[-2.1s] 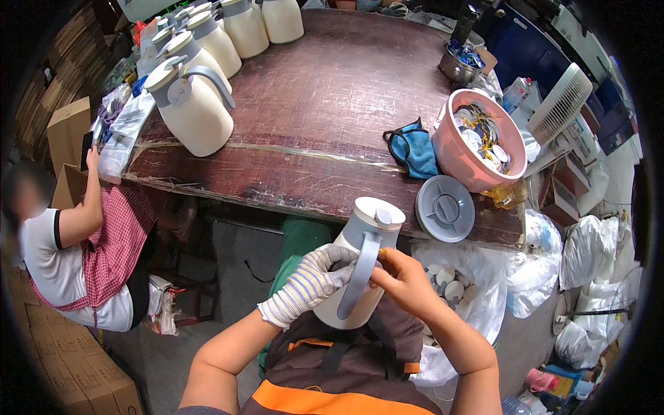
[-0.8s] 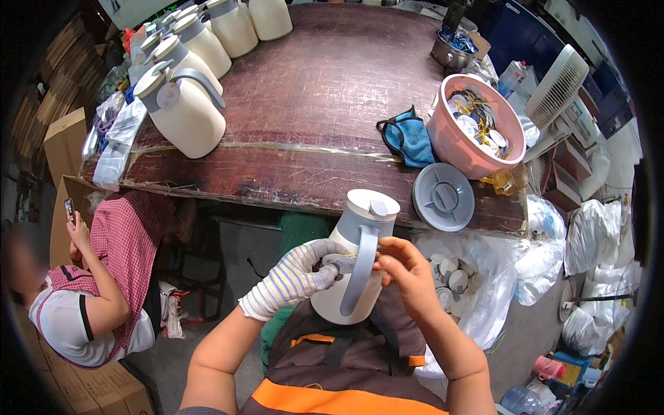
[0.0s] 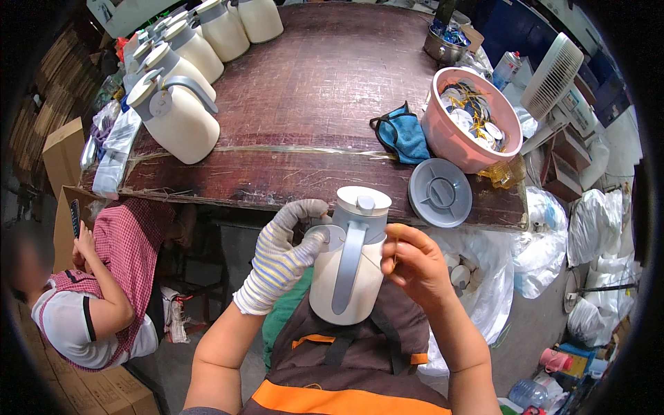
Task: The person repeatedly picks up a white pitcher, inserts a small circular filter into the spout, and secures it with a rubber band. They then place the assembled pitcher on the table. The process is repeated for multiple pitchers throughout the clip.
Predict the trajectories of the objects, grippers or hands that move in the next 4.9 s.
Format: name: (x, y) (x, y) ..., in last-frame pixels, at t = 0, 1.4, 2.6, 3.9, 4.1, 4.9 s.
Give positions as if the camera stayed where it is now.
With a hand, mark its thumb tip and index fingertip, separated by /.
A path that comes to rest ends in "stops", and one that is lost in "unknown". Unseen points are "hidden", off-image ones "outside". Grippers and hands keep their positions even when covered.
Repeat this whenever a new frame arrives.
white pitcher with grey handle: (350, 257) (324, 283) (185, 149) (179, 105) stops
round tag with yellow band: (329, 239) (373, 289) hidden (172, 94) stops
left hand: (324, 234)/(325, 210) (306, 257)/(299, 242) (176, 160)/(158, 157) (225, 147)/(219, 147) (222, 146)/(217, 144) (225, 148)/(222, 149)
right hand: (399, 250)/(385, 229) (383, 295)/(380, 296) (367, 296)/(362, 291) (370, 266)/(371, 256) stops

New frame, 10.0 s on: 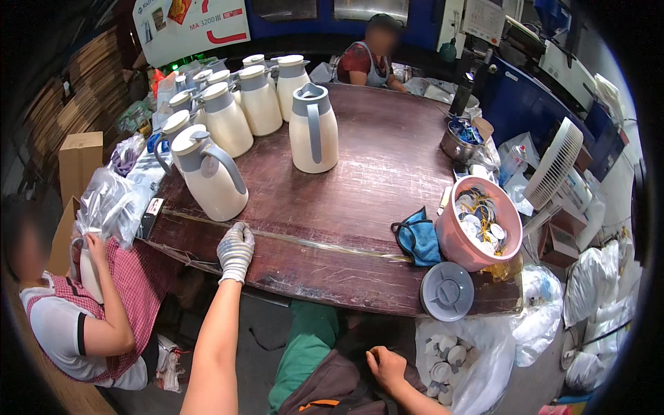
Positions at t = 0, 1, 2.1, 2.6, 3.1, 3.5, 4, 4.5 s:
white pitcher with grey handle: (313, 130) (313, 130) (313, 130) (303, 136) (331, 286) (361, 363) (370, 354) (371, 355)
left hand: (247, 229)/(244, 226) (246, 229)/(243, 226) (265, 219)/(260, 213) (338, 146)/(326, 138) (297, 269)/(292, 249) (375, 358)/(375, 339) (370, 353)/(368, 340) (364, 361)/(363, 346)
right hand: (367, 354)/(374, 353) (367, 354)/(373, 353) (364, 355)/(370, 354) (366, 354)/(370, 353) (424, 348)/(427, 345) (426, 367)/(442, 360) (422, 380)/(440, 363) (431, 377)/(442, 363)

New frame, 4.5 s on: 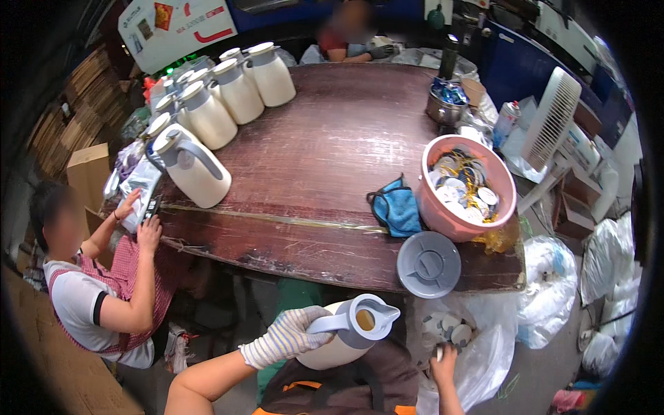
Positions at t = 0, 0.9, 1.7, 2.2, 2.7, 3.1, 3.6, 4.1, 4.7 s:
white pitcher with grey handle: (343, 333) (327, 342) (311, 343) (310, 346) (312, 343) (307, 349) (333, 329) (331, 321) (332, 320)
white pitcher lid with grey lever: (440, 354) (372, 341) (328, 354) (340, 357) (326, 352) (324, 348) (335, 284) (331, 277) (333, 274)
round tag with yellow band: hidden hidden hidden hidden hidden hidden hidden (447, 184) (398, 281)
left hand: (331, 338)/(334, 323) (338, 368)/(340, 344) (309, 330)/(313, 308) (325, 323)/(327, 311) (306, 328)/(310, 309) (296, 342)/(301, 333) (319, 346)/(331, 349) (337, 331)/(344, 328) (311, 314)/(333, 322)
right hand: (431, 358)/(443, 343) (352, 362)/(367, 309) (322, 372)/(310, 350) (333, 372)/(326, 346) (318, 395)/(310, 360) (314, 395)/(305, 358) (411, 229)/(409, 215) (456, 180)/(458, 175) (390, 285)/(390, 277)

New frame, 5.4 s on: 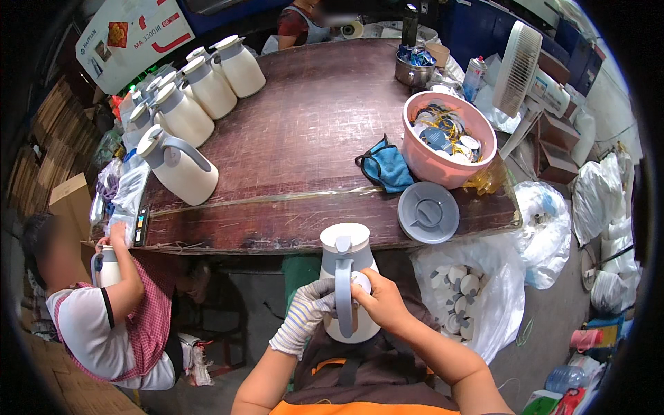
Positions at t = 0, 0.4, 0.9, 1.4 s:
round tag with yellow band: (359, 284) (327, 288) (311, 276) (338, 270)
left hand: (340, 295)/(346, 286) (328, 280)/(331, 276) (305, 277)/(298, 261) (328, 291)/(320, 270)
right hand: (349, 286)/(353, 283) (364, 285)/(361, 289) (370, 277)/(359, 249) (342, 273)/(341, 256)

